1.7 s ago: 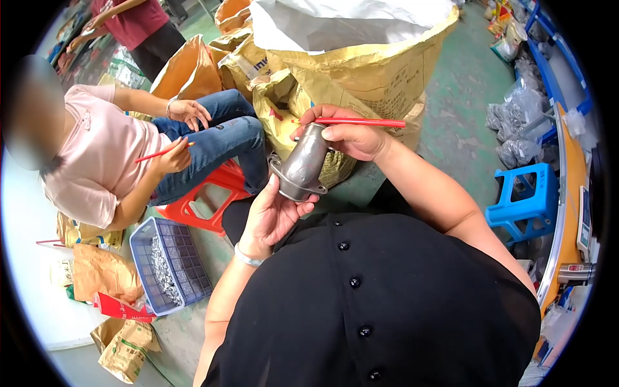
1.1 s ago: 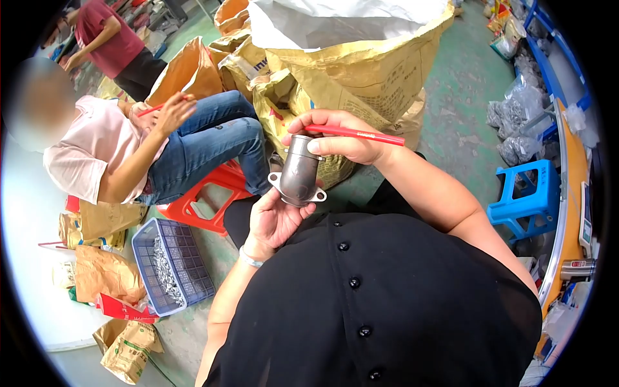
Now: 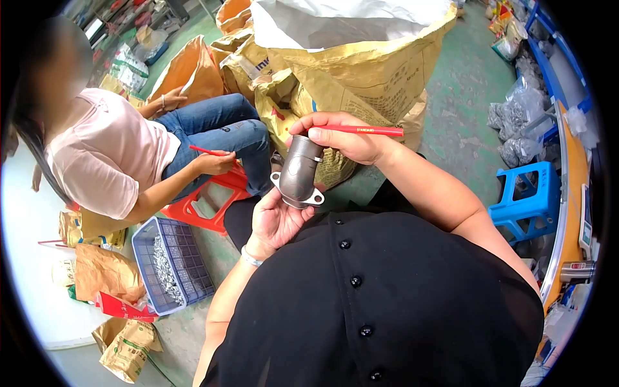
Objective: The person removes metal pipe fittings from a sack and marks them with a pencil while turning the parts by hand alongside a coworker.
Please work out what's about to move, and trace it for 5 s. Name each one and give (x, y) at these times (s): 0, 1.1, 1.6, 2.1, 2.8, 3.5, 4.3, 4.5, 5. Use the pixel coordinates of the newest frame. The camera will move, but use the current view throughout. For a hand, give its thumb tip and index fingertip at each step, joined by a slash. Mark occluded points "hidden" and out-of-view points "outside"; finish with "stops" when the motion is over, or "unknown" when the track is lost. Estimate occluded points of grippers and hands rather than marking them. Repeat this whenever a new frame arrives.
red pencil: (356, 129) (349, 135) (371, 154) (434, 133) (488, 106) (504, 103) (508, 160) (449, 180) (382, 194)
metal elbow pipe fitting: (300, 172) (296, 162) (249, 138) (181, 74) hidden hidden hidden hidden hidden
metal elbow pipe fitting: hidden hidden hidden hidden hidden hidden (402, 93) (361, 157) (312, 207)
left hand: (279, 182)/(308, 171) (268, 179)/(281, 164) (233, 150)/(246, 148) (180, 103)/(192, 98) (376, 63)/(372, 59) (356, 72)/(351, 66) (359, 102)/(337, 44) (323, 190)/(301, 124) (304, 242)/(289, 184)
right hand: (309, 136)/(294, 135) (309, 139)/(294, 127) (345, 156)/(336, 149) (403, 137)/(388, 118) (477, 112)/(473, 97) (500, 103)/(498, 88) (488, 145)/(484, 102) (417, 166)/(416, 135) (348, 190)/(339, 170)

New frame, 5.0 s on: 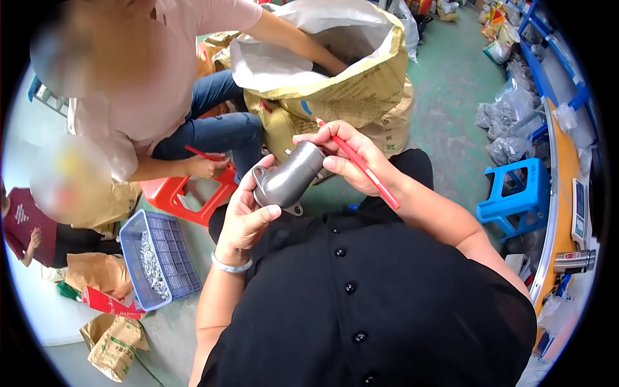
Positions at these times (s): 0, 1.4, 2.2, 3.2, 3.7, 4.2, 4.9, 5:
red pencil: (360, 164) (350, 147) (324, 159) (299, 159) (302, 160) (316, 158) (319, 160) (323, 148)
metal elbow pipe fitting: (290, 177) (299, 168) (279, 167) (271, 162) (265, 167) (270, 159) (260, 151) (262, 154)
left hand: (282, 211)/(269, 159) (288, 191)/(275, 157) (267, 170)/(262, 152) (260, 155)/(282, 149) (259, 149)/(284, 147) (260, 148)/(285, 143) (244, 150)/(265, 147) (234, 151)/(249, 146)
right hand: (326, 159)/(317, 141) (320, 153)/(316, 132) (299, 171)/(301, 140) (272, 180)/(264, 140) (273, 179)/(265, 140) (282, 169)/(277, 135) (293, 157)/(281, 139) (295, 149)/(296, 132)

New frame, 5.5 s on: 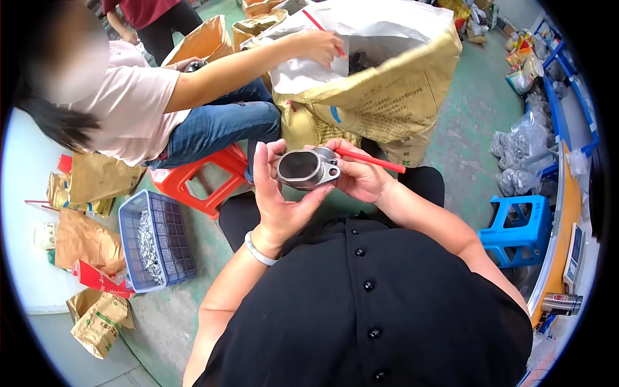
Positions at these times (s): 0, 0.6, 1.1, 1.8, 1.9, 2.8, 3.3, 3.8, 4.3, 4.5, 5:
red pencil: (364, 158) (372, 154) (376, 158) (389, 163) (391, 167) (378, 169) (370, 168) (375, 159) (390, 152) (386, 159) (378, 158)
metal elbow pipe fitting: (308, 167) (325, 177) (324, 182) (322, 177) (322, 176) (316, 173) (318, 177) (311, 173) (300, 162) (298, 159) (296, 156)
left hand: (327, 190)/(259, 142) (336, 200)/(273, 156) (335, 206)/(271, 159) (328, 201)/(286, 152) (320, 200)/(291, 152) (316, 210)/(283, 146) (279, 172)/(304, 164) (284, 173)/(304, 166) (272, 166)/(298, 165) (269, 163)/(301, 165) (269, 161)/(302, 162)
right hand: (340, 159)/(329, 148) (348, 159)/(335, 141) (347, 161)/(337, 144) (358, 163)/(358, 138) (360, 166)/(358, 138) (349, 169)/(352, 144) (338, 159)/(337, 140) (340, 135)/(331, 120) (351, 143)/(337, 134) (342, 157)/(332, 143) (330, 159)/(332, 155)

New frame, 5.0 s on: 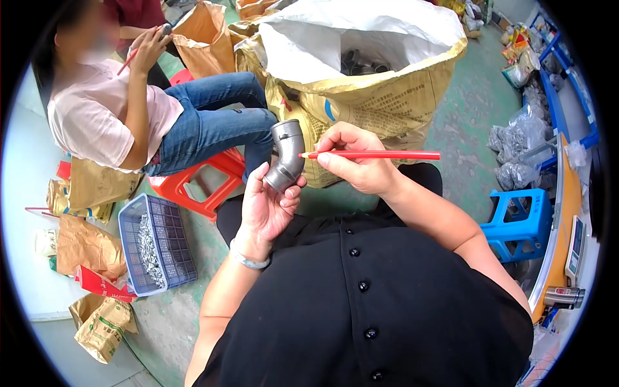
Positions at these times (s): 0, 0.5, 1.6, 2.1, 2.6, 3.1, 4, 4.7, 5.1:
red pencil: (370, 155) (372, 153) (377, 148) (386, 142) (386, 144) (388, 141) (386, 134) (385, 139) (382, 138)
metal elbow pipe fitting: (289, 156) (286, 156) (294, 158) (301, 153) (304, 152) stops
left hand: (263, 162)/(295, 162) (260, 160)/(296, 166) (269, 165)/(301, 169) (279, 162)/(298, 157) (282, 158)/(303, 159) (277, 155)/(310, 160) stops
right hand: (322, 158)/(323, 154) (324, 158)/(323, 152) (326, 148)/(326, 142) (340, 137)/(338, 135) (340, 138)/(337, 131) (340, 138)/(338, 130) (339, 130)/(335, 128) stops

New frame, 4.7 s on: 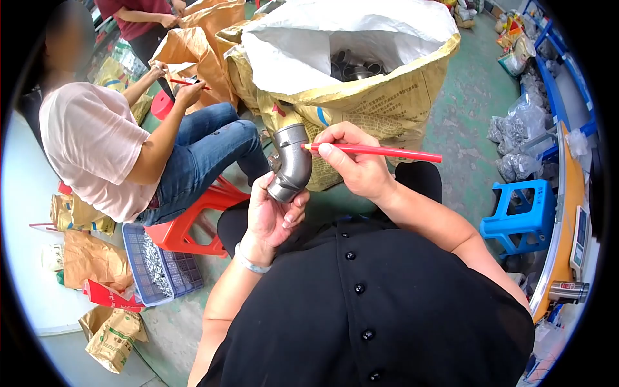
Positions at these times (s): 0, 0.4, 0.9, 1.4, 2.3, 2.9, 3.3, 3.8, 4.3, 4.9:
red pencil: (373, 150) (370, 149) (368, 151) (367, 155) (374, 143) (378, 133) (373, 143) (363, 160) (358, 167) (354, 168)
metal elbow pipe fitting: (294, 164) (294, 163) (296, 163) (295, 164) (296, 163) (265, 159) (258, 158) (274, 158) (280, 156) (282, 157)
left hand: (268, 171)/(300, 178) (267, 170)/(300, 177) (268, 171)/(301, 176) (267, 172)/(300, 177) (270, 170)/(297, 173) (244, 168)/(276, 171) (240, 169)/(270, 172) (248, 169)/(280, 159) (257, 171)/(273, 154) (262, 173)/(272, 157)
right hand: (324, 148)/(320, 144) (322, 148)/(319, 144) (317, 149)/(316, 146) (316, 161)/(315, 157) (322, 145)/(320, 143) (340, 130)/(335, 130) (328, 145)/(322, 139) (307, 169)/(306, 162) (302, 175)/(300, 168) (299, 175)/(297, 166)

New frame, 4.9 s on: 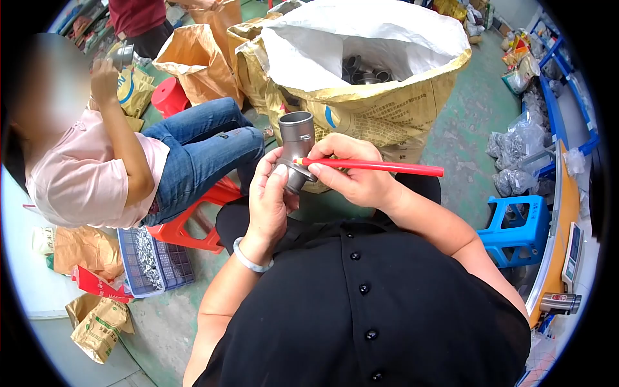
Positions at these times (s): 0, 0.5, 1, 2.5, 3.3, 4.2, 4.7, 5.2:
red pencil: (370, 165) (370, 157) (372, 156) (373, 169) (357, 159) (392, 134) (398, 140) (406, 144)
metal elbow pipe fitting: (297, 151) (298, 152) (297, 152) (291, 148) (293, 155) (268, 131) (248, 115) (247, 110)
left hand: (277, 164)/(285, 151) (281, 163)/(285, 151) (282, 164)/(285, 152) (263, 155)/(300, 161) (283, 166)/(280, 152) (242, 137)/(269, 138) (229, 126)/(252, 126) (228, 119)/(250, 120)
right hand: (316, 168)/(315, 159) (316, 155)/(313, 144) (318, 153)/(317, 142) (319, 171)/(319, 167) (307, 155)/(305, 147) (349, 138)/(347, 133) (357, 144)/(356, 140) (364, 146)/(362, 143)

